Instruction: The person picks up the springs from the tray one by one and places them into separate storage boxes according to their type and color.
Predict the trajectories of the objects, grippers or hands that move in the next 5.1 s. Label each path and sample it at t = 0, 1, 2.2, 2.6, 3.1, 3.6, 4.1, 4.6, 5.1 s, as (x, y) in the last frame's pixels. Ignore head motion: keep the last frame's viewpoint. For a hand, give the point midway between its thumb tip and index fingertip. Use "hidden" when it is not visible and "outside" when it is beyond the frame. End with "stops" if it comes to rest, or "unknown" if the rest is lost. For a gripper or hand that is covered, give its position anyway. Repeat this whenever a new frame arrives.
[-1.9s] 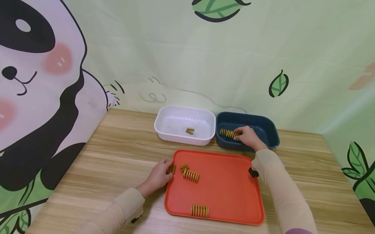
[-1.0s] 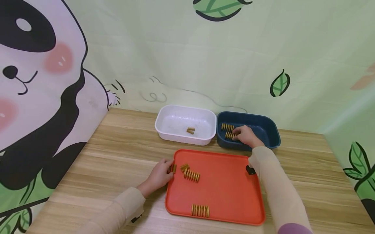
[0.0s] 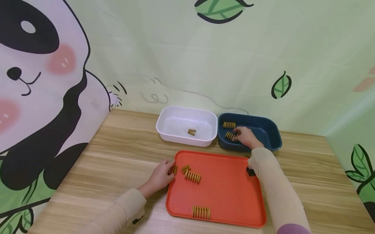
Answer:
right hand: (227, 134) (230, 131) (234, 135) (235, 138) (233, 143) (233, 150) (238, 157) (242, 162) (246, 164)

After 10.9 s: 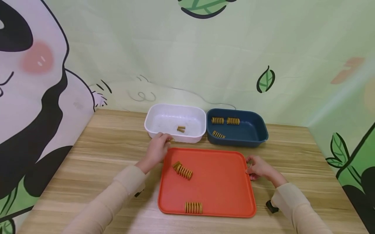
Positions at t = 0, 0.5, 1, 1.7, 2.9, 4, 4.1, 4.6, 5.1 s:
small gold spring: (169, 142) (170, 132) (169, 128) (169, 125) (170, 123) (170, 126) (170, 126) (171, 127) (172, 128)
left hand: (170, 139) (171, 130) (169, 127) (170, 125) (170, 123) (170, 125) stops

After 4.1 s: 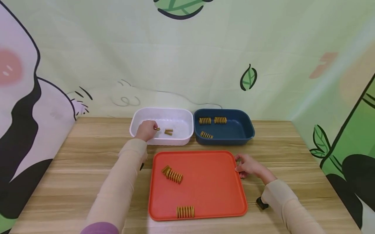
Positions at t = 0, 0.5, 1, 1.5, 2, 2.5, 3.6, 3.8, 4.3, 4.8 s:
left hand: (157, 129) (158, 129) (159, 130) (157, 132) (157, 130) (158, 126) (164, 132) (165, 135) (167, 144) (168, 155)

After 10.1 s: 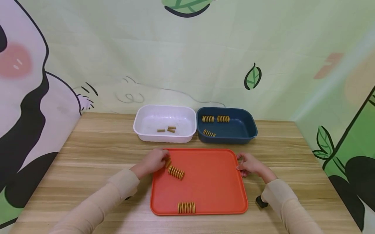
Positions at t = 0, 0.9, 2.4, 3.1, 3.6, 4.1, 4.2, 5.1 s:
small gold spring: (167, 158) (168, 155) (170, 147) (171, 139) (170, 137) (170, 135) (170, 135) (169, 131)
small gold spring: (168, 164) (165, 161) hidden (159, 160) stops
left hand: (167, 156) (169, 152) (170, 144) (170, 138) (169, 136) (168, 134) (168, 134) (169, 131)

